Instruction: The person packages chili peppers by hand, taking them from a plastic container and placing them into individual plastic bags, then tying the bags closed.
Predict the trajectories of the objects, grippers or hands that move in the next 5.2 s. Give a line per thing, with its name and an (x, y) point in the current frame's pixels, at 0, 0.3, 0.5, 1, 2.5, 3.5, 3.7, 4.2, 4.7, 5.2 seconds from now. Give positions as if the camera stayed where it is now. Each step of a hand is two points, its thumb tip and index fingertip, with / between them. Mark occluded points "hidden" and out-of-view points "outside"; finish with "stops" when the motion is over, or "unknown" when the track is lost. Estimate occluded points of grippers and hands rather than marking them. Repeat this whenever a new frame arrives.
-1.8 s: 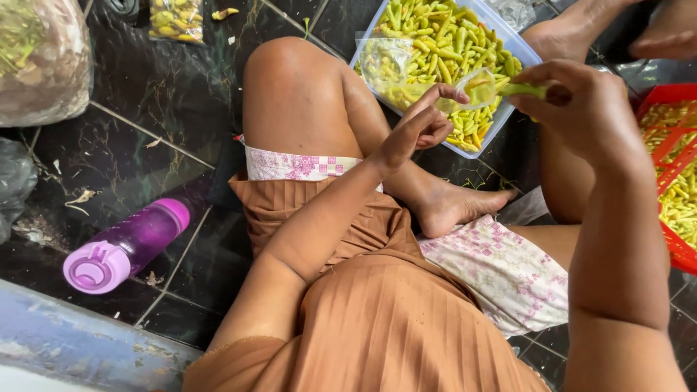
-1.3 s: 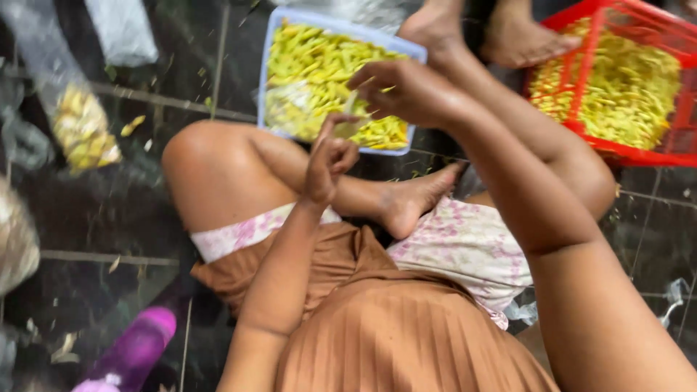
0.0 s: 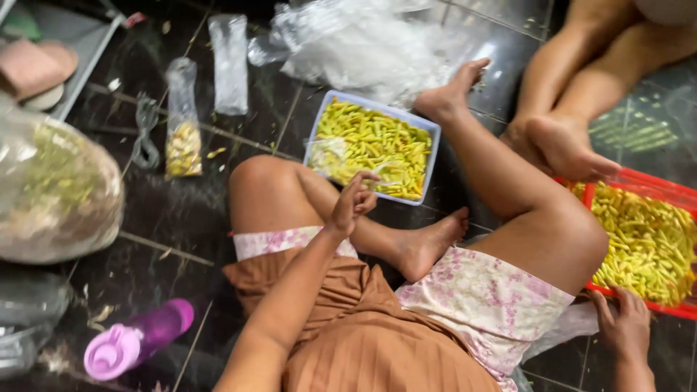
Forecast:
small clear bag of chilies: (343, 163) (342, 162) (341, 161) (337, 162) (348, 148) (356, 155) (360, 162) (363, 159) (361, 150) (368, 150)
handful of green chili peppers: hidden hidden hidden hidden hidden hidden (397, 152) (419, 150) (391, 145) (397, 143)
left hand: (360, 174)/(378, 180) (353, 173)/(372, 177) (361, 178)/(376, 173) (360, 179)/(374, 169) (333, 162)/(343, 153) (361, 170)/(359, 167) (364, 177)/(360, 171) (379, 173)/(373, 175) (378, 151)/(373, 156) (376, 145)/(372, 149)
right hand: (593, 292)/(612, 281) (510, 84)/(527, 73) (455, 144)/(463, 120) (378, 162)/(382, 156) (367, 123)/(367, 123) (390, 158)/(387, 149) (385, 153)/(389, 145) (422, 145)/(418, 135) (385, 140)/(386, 134) (397, 147)/(393, 141)

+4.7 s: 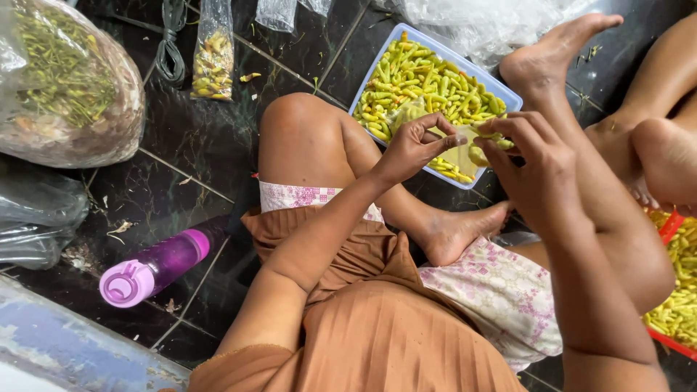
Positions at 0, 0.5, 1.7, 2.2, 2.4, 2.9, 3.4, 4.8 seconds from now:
small clear bag of chilies: (438, 133) (446, 133) (440, 127) (436, 132) (436, 128) (434, 132) (461, 129) (444, 254)
left hand: (460, 141)/(451, 144) (458, 131)/(450, 134) (448, 119)/(446, 121) (437, 118)/(433, 118) (433, 120)/(430, 121) (423, 120)/(421, 120) (440, 128)/(438, 130) (432, 232)/(414, 242)
right hand: (482, 137)/(486, 130) (487, 143)/(486, 135) (468, 142)/(455, 126) (441, 152)/(452, 132) (449, 147)/(451, 139) (469, 148)/(455, 148) (490, 141)/(500, 125) (472, 242)/(470, 220)

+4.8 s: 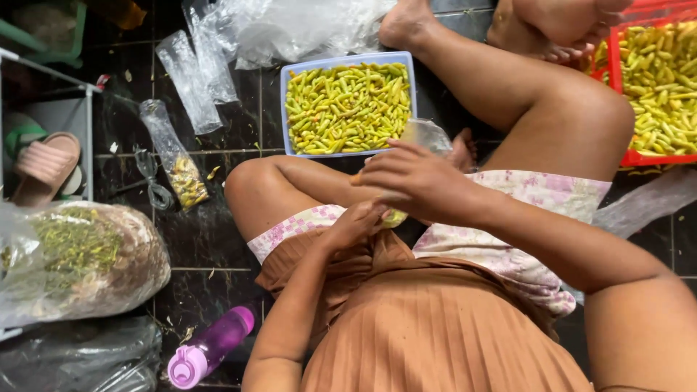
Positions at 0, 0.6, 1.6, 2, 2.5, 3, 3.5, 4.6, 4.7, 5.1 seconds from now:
small clear bag of chilies: (392, 212) (400, 219) (402, 166) (408, 236) (363, 198) (368, 202) (376, 200) (393, 242) (400, 234) (380, 206)
left hand: (387, 202)/(382, 219) (388, 231)/(394, 237) (410, 206)/(414, 193) (414, 248)/(413, 243) (372, 210)/(384, 201) (368, 205)/(385, 201) (375, 216)/(392, 198) (397, 253)/(411, 261) (395, 240)/(405, 239) (387, 220)/(394, 227)
right hand: (386, 189)/(367, 174) (437, 224)/(450, 240) (413, 206)/(423, 211) (404, 219)/(402, 225) (380, 202)/(371, 189) (375, 214)/(376, 194) (384, 213)/(386, 202) (413, 260)/(416, 252) (409, 246)/(410, 230) (383, 214)/(396, 209)

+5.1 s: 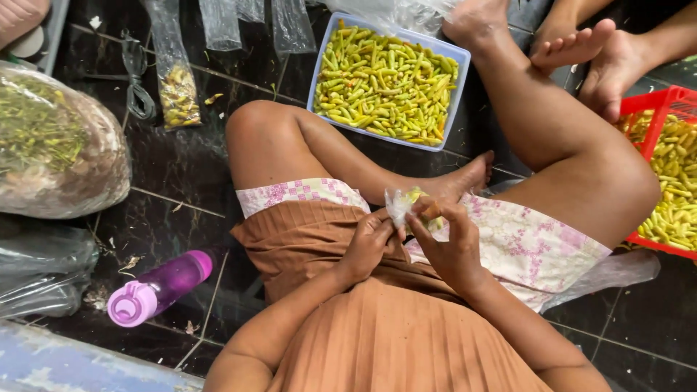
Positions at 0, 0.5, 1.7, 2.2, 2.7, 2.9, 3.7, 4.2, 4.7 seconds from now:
small clear bag of chilies: (409, 208) (410, 208) (407, 193) (404, 179) (376, 133) (332, 0) outside stops
empty clear plastic bags: hidden hidden hidden hidden hidden hidden (320, 23) (395, 168) (384, 204)
left hand: (401, 220)/(407, 230) (400, 221)/(405, 234) (396, 194)/(397, 215) (397, 192)/(405, 180) (355, 176)/(348, 143) (358, 174)/(359, 147) (357, 169)/(367, 161) (391, 194)/(391, 191) (372, 193)/(361, 212)
right hand: (409, 216)/(427, 217) (412, 216)/(412, 207) (400, 222)/(433, 225) (391, 192)/(421, 201) (363, 90)/(388, 93) outside (336, 29)/(329, 23) (435, 182)/(425, 173) (442, 142)/(443, 119)

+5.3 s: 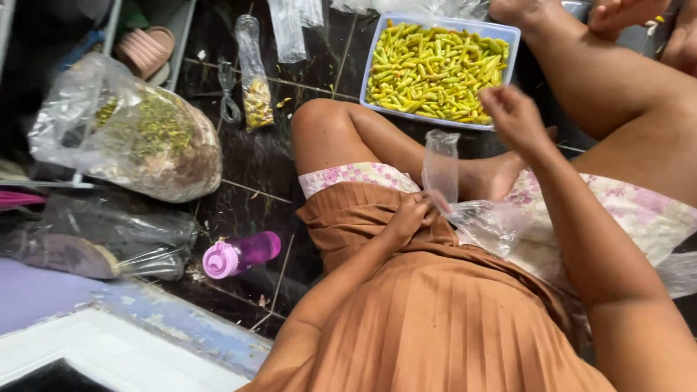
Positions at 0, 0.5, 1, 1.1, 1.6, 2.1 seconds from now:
blue plastic container of chilies: (439, 71) (434, 62) (435, 70) (439, 69) (537, 78) (650, 160)
empty clear plastic bags: (455, 198) (445, 193) (465, 212) (460, 215) (456, 205) (469, 201)
left hand: (440, 197)/(449, 209) (436, 197)/(446, 208) (453, 219)/(461, 230) (452, 220)/(460, 231) (442, 216)/(436, 227) (456, 210)/(466, 226)
right hand: (478, 98)/(480, 98) (486, 93)/(497, 88) (472, 104)/(485, 102) (478, 109)/(488, 107) (604, 180)/(601, 169) (665, 296)/(687, 285)

